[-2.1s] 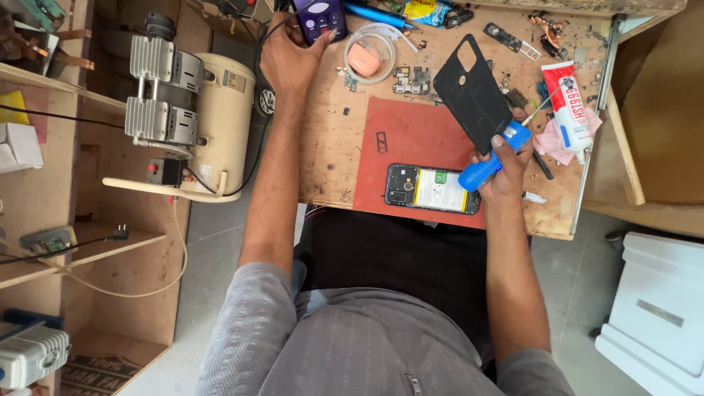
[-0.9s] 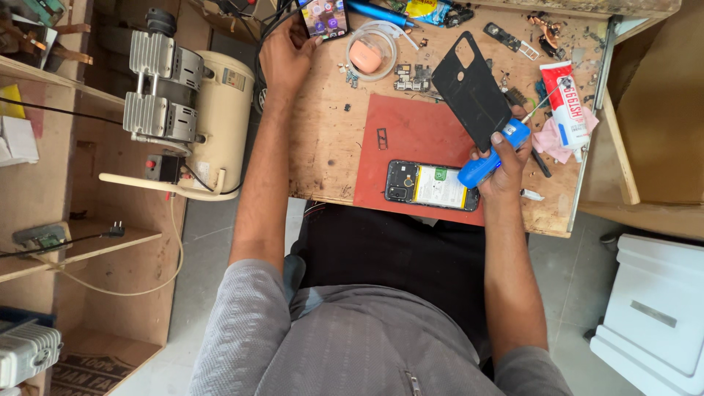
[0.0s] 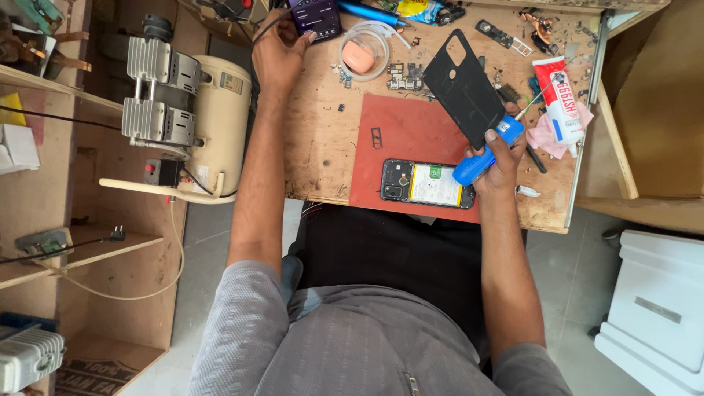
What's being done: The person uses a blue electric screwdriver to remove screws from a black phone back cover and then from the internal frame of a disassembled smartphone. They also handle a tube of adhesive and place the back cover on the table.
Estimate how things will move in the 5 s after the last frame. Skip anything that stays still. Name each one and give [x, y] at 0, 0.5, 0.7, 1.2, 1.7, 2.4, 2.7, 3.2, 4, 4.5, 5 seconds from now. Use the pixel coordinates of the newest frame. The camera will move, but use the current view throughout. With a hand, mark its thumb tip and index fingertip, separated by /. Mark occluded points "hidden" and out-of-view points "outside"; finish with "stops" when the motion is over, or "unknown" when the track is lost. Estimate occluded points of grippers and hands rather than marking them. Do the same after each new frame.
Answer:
left hand: [314, 36]/[293, 19] [315, 41]/[292, 26] [317, 41]/[292, 23] [312, 23]/[293, 14] outside/[284, 7] outside/[279, 14] outside/[279, 13] outside/[281, 15] outside/[289, 15] [309, 6]/[288, 7] [312, 26]/[300, 15]

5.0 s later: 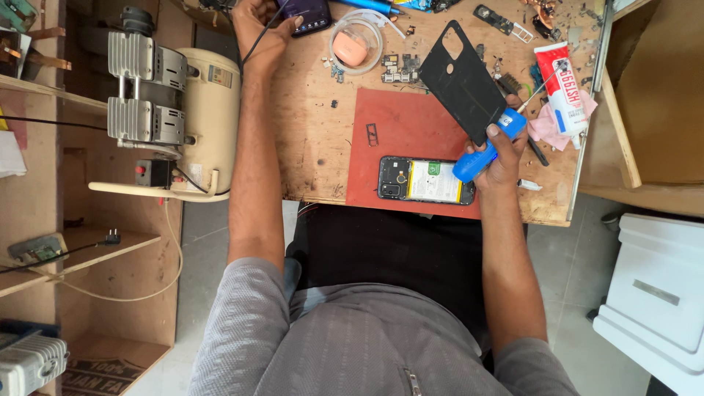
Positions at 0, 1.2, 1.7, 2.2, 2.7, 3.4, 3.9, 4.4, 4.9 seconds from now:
black phone back cover: [462, 80] [463, 77] [463, 78] [452, 93] [452, 93] [463, 115] [482, 157] [489, 181] [491, 193]
blue electric screwdriver: [492, 144] [491, 143] [490, 143] [489, 146] [488, 147] [487, 181] [487, 207] [488, 223] [492, 228]
left hand: [301, 16]/[288, 5] [304, 29]/[288, 1] [303, 33]/[285, 3] [351, 83]/[346, 67] [343, 97]/[336, 75] [439, 132]/[431, 143] [449, 163]/[454, 155] [451, 179]/[446, 182] [451, 186]/[462, 175]
right hand: [490, 128]/[510, 98] [490, 127]/[511, 96] [490, 127]/[509, 97] [484, 131]/[506, 100] [484, 131]/[505, 102] [468, 161]/[499, 139] [472, 185]/[505, 179] [473, 203]/[505, 197] [479, 205]/[509, 203]

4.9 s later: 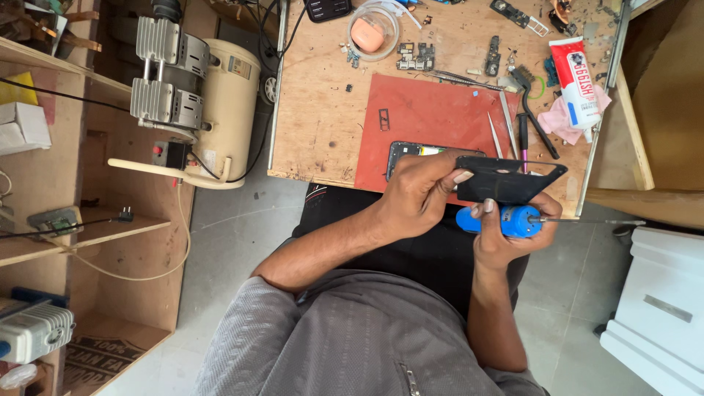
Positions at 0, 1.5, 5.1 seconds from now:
black phone back cover: [505, 181] [517, 226] [495, 203]
blue electric screwdriver: [503, 220] [504, 242] [501, 236]
left hand: [464, 170]/[476, 159] [473, 213]/[508, 204] [275, 13]/outside
right hand: [491, 196]/[522, 194] [488, 220]/[521, 216] [484, 216]/[509, 211]

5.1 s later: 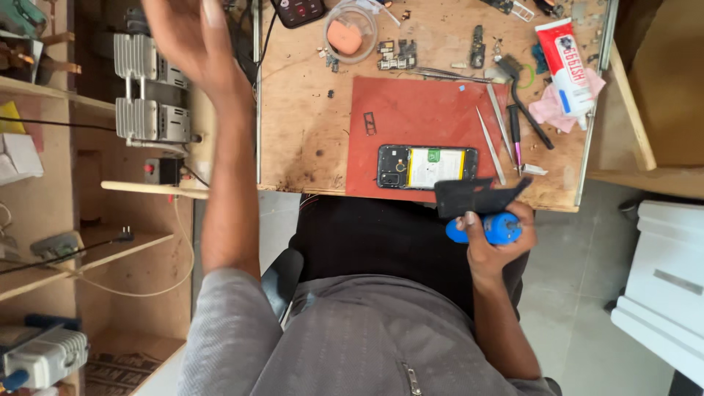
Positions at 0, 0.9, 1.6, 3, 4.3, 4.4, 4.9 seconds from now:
black phone back cover: [480, 197] [429, 142] [434, 151] [438, 153] [438, 152] stops
blue electric screwdriver: [488, 229] [528, 205] [441, 205] [438, 221] stops
left hand: [232, 34]/[228, 15] [377, 116]/[461, 97] [392, 136]/[462, 110] [388, 142]/[468, 109] [391, 144]/[467, 105] stops
right hand: [470, 211]/[495, 203] [511, 202]/[564, 167] [437, 208]/[451, 162] [433, 227]/[440, 175] [434, 227]/[445, 174] [432, 231]/[440, 177] [435, 228]/[447, 176]

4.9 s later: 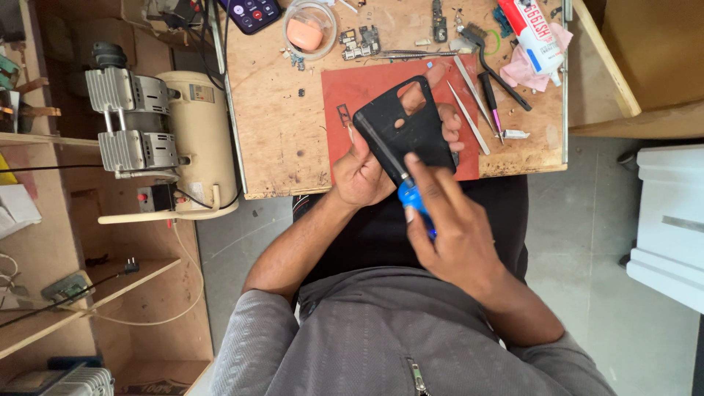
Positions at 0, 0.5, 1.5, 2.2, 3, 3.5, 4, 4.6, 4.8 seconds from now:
blue electric screwdriver: [412, 200] [412, 204] [413, 207] [418, 202] [437, 191] [439, 190] [414, 203] [411, 210] [412, 210]
left hand: [349, 134]/[429, 80] [349, 136]/[430, 81] [342, 139]/[424, 88] [343, 140]/[425, 92] [339, 144]/[425, 80] [342, 145]/[422, 84] [343, 141]/[433, 92] [341, 137]/[434, 94] [342, 134]/[434, 91]
right hand: [412, 210]/[413, 155] [415, 210]/[418, 154] [415, 212]/[416, 158] [417, 208]/[417, 154] [434, 196]/[443, 141] [433, 197]/[442, 141] [413, 215]/[409, 160] [414, 222]/[406, 166] [413, 222]/[404, 167]

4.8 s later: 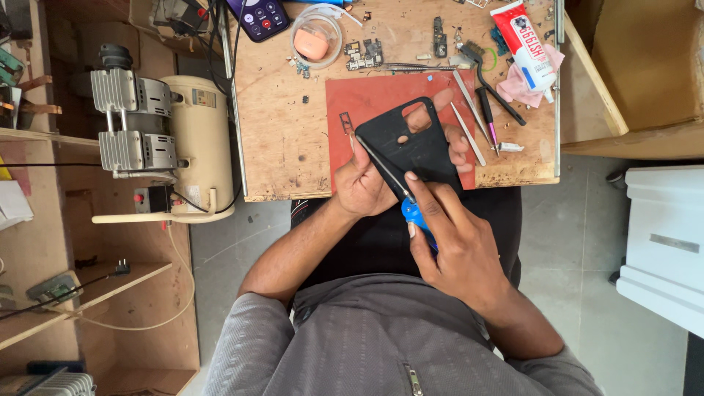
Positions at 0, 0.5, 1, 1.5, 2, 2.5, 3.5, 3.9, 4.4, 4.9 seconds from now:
blue electric screwdriver: [416, 217] [416, 216] [417, 213] [420, 211] [446, 203] [445, 198] [447, 200] stops
left hand: [352, 139]/[442, 102] [352, 137]/[441, 105] [355, 145]/[446, 102] [362, 141]/[448, 110] [352, 151]/[440, 98] [349, 160]/[424, 97] [358, 171]/[430, 94] [361, 174]/[432, 95] [342, 160]/[419, 93] [342, 164]/[423, 98]
right hand: [417, 228]/[410, 174] [417, 228]/[410, 174] [417, 223]/[414, 169] [417, 220]/[418, 166] [441, 208]/[455, 157] [442, 204]/[456, 152] [444, 205]/[458, 151] [444, 205]/[457, 149] [446, 209]/[458, 157] [442, 211]/[453, 158]

